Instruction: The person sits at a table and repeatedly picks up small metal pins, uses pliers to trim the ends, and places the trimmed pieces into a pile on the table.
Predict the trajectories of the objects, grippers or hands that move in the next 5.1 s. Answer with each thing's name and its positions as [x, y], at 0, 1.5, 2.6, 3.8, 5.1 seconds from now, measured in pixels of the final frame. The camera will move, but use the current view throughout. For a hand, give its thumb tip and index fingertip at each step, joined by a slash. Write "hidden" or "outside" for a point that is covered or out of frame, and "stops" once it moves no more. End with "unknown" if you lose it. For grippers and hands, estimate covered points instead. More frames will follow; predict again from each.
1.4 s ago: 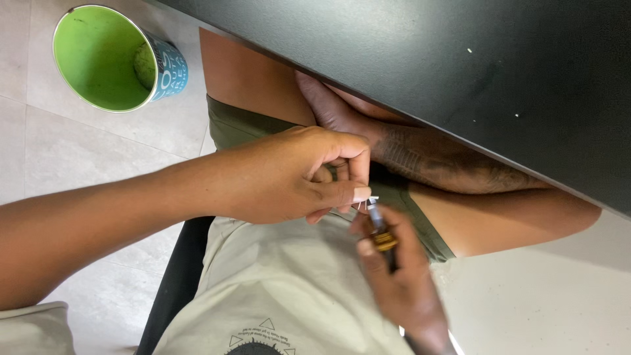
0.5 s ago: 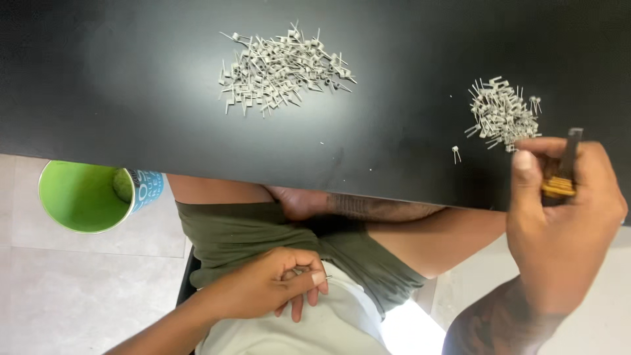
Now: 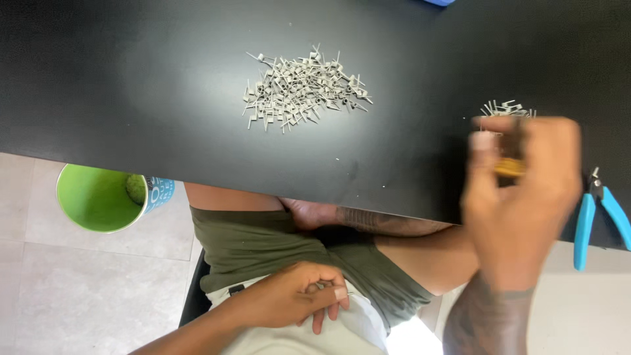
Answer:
pliers with yellow band: [511, 165] [441, 275] [409, 251] [438, 251] [357, 288]
yellow-handled rod tool: [323, 288] [342, 274] [303, 264] [308, 255] [299, 269]
small metal coil pin: hidden [389, 260] [363, 237] [390, 85] [390, 85]
small metal coil pin: hidden hidden hidden [380, 228] [336, 251]
left hand: [342, 291]/[341, 311] [366, 281]/[389, 252] [332, 272]/[340, 234] [337, 263]/[350, 236] [322, 269]/[328, 258]
right hand: [491, 136]/[486, 127] [389, 267]/[402, 263] [358, 241]/[366, 239] [373, 236]/[395, 226] [338, 287]/[339, 258]

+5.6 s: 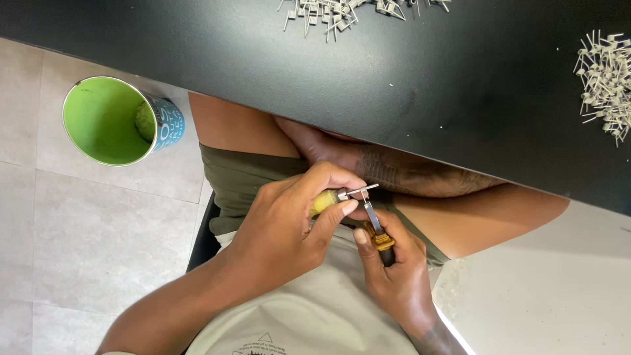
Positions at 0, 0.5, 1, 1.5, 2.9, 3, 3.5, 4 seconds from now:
pliers with yellow band: [381, 238] [388, 235] [392, 237] [403, 259] [383, 246] [383, 246] [398, 264] [414, 314]
yellow-handled rod tool: [329, 199] [327, 209] [328, 211] [325, 218] [323, 213] [323, 214] [327, 224] [344, 347]
small metal coil pin: [363, 190] [367, 202] [371, 199] [368, 208] [367, 203] [368, 203] [369, 224] [349, 348]
left hand: [348, 200]/[356, 188] [358, 207]/[362, 208] [363, 202]/[363, 208] [366, 208]/[353, 224] [363, 200]/[351, 218] [364, 202]/[352, 220] [369, 220]/[359, 231] [359, 345]/[325, 348]
right hand: [358, 232]/[354, 215] [364, 228]/[361, 216] [367, 228]/[362, 217] [380, 248]/[376, 223] [364, 242]/[362, 209] [363, 242]/[363, 209] [376, 256]/[375, 228] [404, 303]/[384, 287]

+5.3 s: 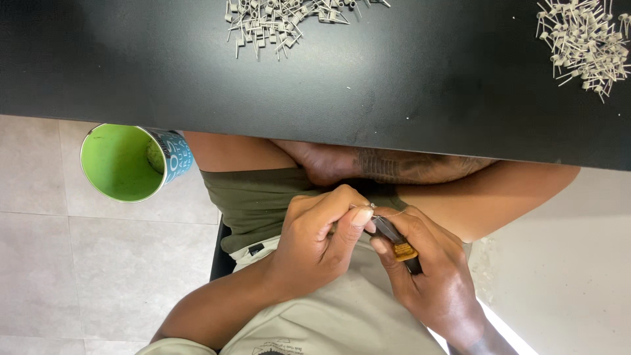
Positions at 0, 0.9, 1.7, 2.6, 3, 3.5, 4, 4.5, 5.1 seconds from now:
pliers with yellow band: [402, 249] [420, 239] [420, 232] [391, 246] [357, 255] [375, 242] [375, 245] [373, 250] [392, 273]
yellow-handled rod tool: [340, 223] [348, 235] [353, 219] [317, 241] [282, 243] [298, 260] [302, 257] stops
small metal coil pin: [371, 207] [375, 212] [369, 195] [321, 245] [290, 243] [300, 258] [301, 257] [305, 263] [298, 250]
left hand: [361, 210]/[366, 227] [364, 198]/[366, 242] [346, 198]/[370, 189] [305, 238]/[320, 234] [271, 232]/[283, 237] [292, 244]/[289, 253] [290, 244]/[297, 249] [295, 245]/[299, 257] [300, 262]/[295, 253]
right hand: [377, 241]/[374, 214] [397, 225]/[382, 215] [406, 215]/[386, 208] [416, 220]/[365, 195] [394, 237]/[334, 197] [384, 219]/[333, 194] [381, 209]/[334, 199] [376, 223]/[333, 202] [391, 247]/[362, 217]

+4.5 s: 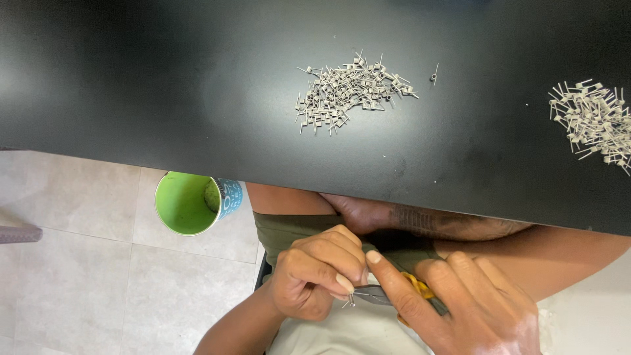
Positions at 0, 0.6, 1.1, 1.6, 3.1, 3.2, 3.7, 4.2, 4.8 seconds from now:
pliers with yellow band: [410, 294] [428, 320] [390, 309] [385, 310] [422, 314] [403, 307] [381, 288] [387, 296] [382, 300]
yellow-handled rod tool: [351, 299] [349, 297] [346, 294] [338, 300] [345, 255] [348, 255] [355, 269] [359, 267] [355, 272]
small metal coil pin: [350, 299] [345, 286] [344, 287] [337, 294] [371, 244] [372, 245] [382, 260] [383, 263] [377, 269]
left hand: [343, 282]/[345, 293] [347, 297]/[342, 289] [340, 288]/[339, 286] [334, 285]/[332, 287] [375, 236]/[361, 252] [378, 238]/[363, 256] [379, 250]/[366, 260] [374, 254]/[364, 267] [369, 260]/[357, 272]
right hand: [413, 270]/[375, 248] [427, 296]/[401, 265] [401, 297]/[372, 264] [414, 297]/[368, 271] [416, 318]/[408, 296] [397, 313]/[391, 290] [383, 295]/[379, 277] [385, 299]/[387, 278] [381, 305]/[380, 283]

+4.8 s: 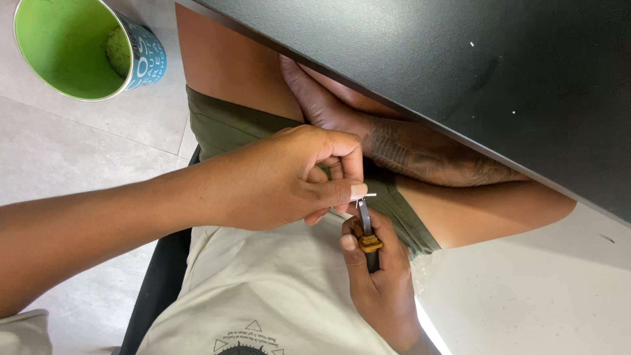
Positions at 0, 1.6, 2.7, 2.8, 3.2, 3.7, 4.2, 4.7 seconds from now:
pliers with yellow band: [369, 241] [412, 246] stops
yellow-handled rod tool: [341, 201] [560, 217] [525, 222] [524, 223] [528, 224] [559, 232] [521, 190] [408, 208]
blue wire cutters: hidden [589, 250] [557, 199] [546, 198] [547, 202] [563, 210] outside outside
small metal coil pin: [360, 199] [617, 162] [585, 165] [586, 168] [592, 175] [626, 186] outside hidden
left hand: [365, 190]/[344, 202] [576, 160]/[542, 153] [558, 164]/[519, 161] [554, 166]/[517, 163] [563, 170]/[522, 168] [601, 185]/[559, 179] [558, 187]/[589, 68] [452, 210]/[449, 224]
right hand: [348, 237]/[348, 211] [626, 296]/[556, 213] [615, 239]/[483, 188] [612, 253]/[474, 189] [605, 251]/[475, 183] [625, 256]/[491, 189] outside outside

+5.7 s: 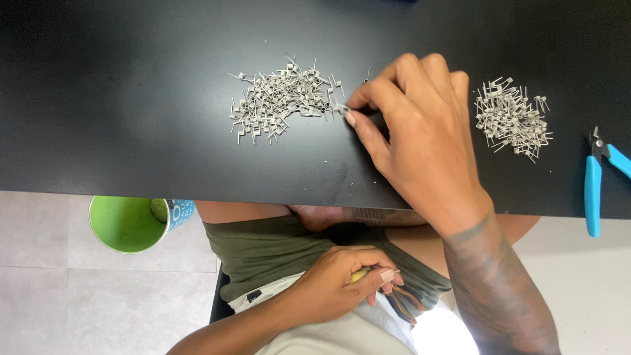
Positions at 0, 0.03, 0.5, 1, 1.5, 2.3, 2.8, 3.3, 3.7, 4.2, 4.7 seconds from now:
pliers with yellow band: [398, 298] [398, 298] [398, 298] [398, 298] [384, 291] [354, 276] [366, 279] [361, 275] [361, 276] [365, 286] [371, 297]
yellow-handled rod tool: [363, 273] [363, 273] [362, 273] [354, 274] [315, 260] [304, 259] [306, 261] [303, 258] [303, 259] [302, 267] [303, 271]
small metal coil pin: [346, 110] [347, 114] [388, 160] [399, 260] [344, 241] [333, 240] [342, 246] [336, 240] [336, 241] [338, 255] [341, 262]
tangled bunch of metal coil pins: [336, 108] [336, 113] [358, 141] stops
left hand: [390, 271]/[396, 286] [390, 270]/[396, 286] [390, 275]/[401, 273] [380, 280]/[400, 244] [336, 262]/[345, 244] [323, 254]/[327, 246] [326, 261]/[336, 249] [325, 255]/[330, 247] [324, 256]/[330, 248] [328, 248]/[322, 275] [333, 261]/[331, 275]
right hand: [350, 112]/[361, 109] [350, 117]/[362, 114] [393, 165]/[402, 170] [406, 263]/[406, 255] [381, 304]/[380, 275] [347, 270]/[344, 240] [348, 281]/[346, 261] [346, 276]/[344, 247] [345, 277]/[343, 251] [344, 287]/[339, 267] [350, 297]/[346, 274]

